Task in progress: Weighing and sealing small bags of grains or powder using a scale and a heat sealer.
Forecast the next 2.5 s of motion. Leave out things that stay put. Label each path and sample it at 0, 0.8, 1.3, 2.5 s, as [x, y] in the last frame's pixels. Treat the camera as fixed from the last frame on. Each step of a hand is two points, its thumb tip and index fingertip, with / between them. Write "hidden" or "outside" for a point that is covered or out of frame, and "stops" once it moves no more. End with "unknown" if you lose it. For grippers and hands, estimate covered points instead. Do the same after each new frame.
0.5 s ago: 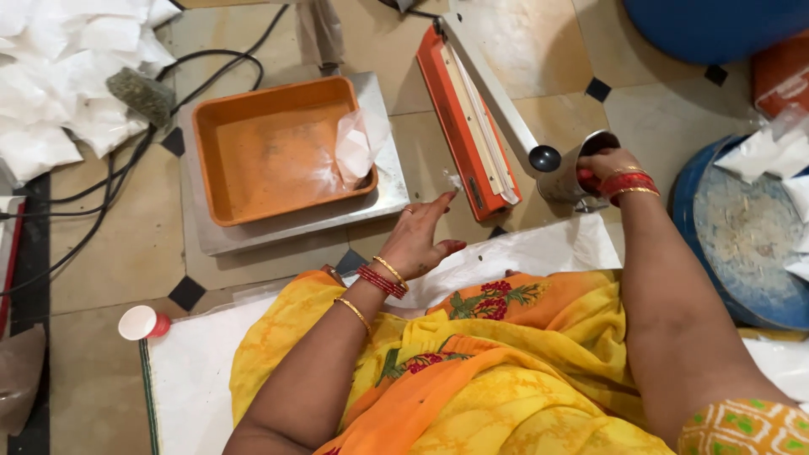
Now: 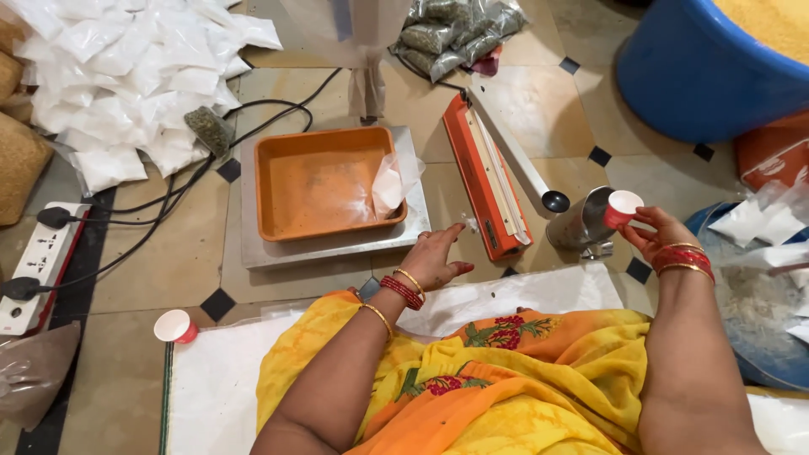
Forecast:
small red paper cup: [621, 210] [421, 145] [412, 140] [605, 210]
left hand: [473, 268]/[461, 223] [463, 280]/[458, 241] [462, 280]/[457, 244] [392, 206]/[373, 181]
right hand: [643, 207]/[637, 212] [423, 165]/[435, 141] [414, 166]/[424, 137] [611, 203]/[621, 210]

